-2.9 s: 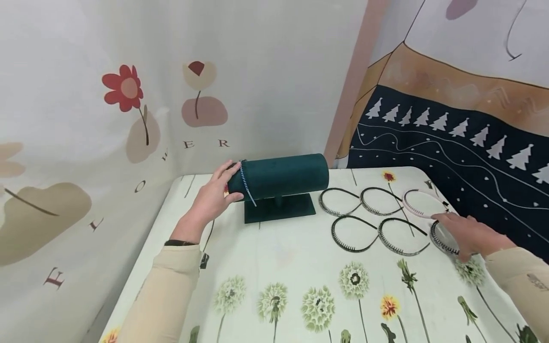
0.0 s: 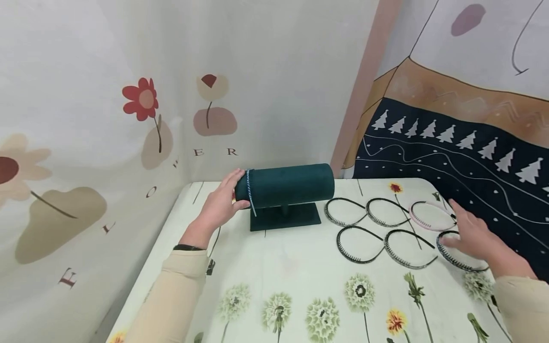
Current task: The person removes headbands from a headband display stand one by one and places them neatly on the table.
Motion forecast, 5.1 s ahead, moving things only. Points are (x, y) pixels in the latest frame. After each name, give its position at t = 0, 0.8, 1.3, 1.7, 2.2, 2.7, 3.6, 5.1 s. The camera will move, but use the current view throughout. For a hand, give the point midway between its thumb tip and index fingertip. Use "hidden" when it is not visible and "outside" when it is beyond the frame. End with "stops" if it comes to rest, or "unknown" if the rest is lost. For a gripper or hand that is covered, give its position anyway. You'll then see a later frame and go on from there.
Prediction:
light blue toothed headband: (250, 191) (250, 191) (250, 191) (253, 191) (251, 188) (258, 188) (253, 188) (317, 180)
right hand: (438, 219) (245, 155) (236, 169) (238, 182) (241, 187) (247, 185) (247, 183) (308, 178)

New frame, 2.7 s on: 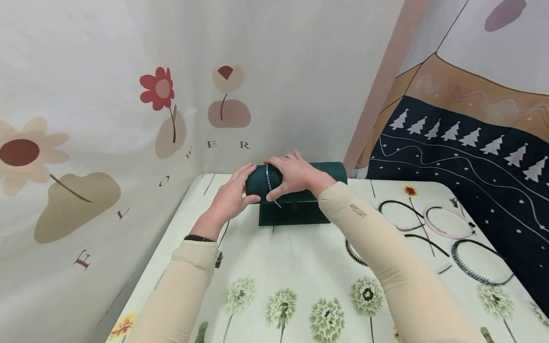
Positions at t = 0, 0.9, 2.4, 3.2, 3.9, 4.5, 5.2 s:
light blue toothed headband: (269, 184) (265, 183) (330, 179) (339, 179) (359, 188) (354, 206) (330, 235)
right hand: (258, 180) (258, 178) (320, 176) (330, 174) (350, 181) (345, 201) (322, 235)

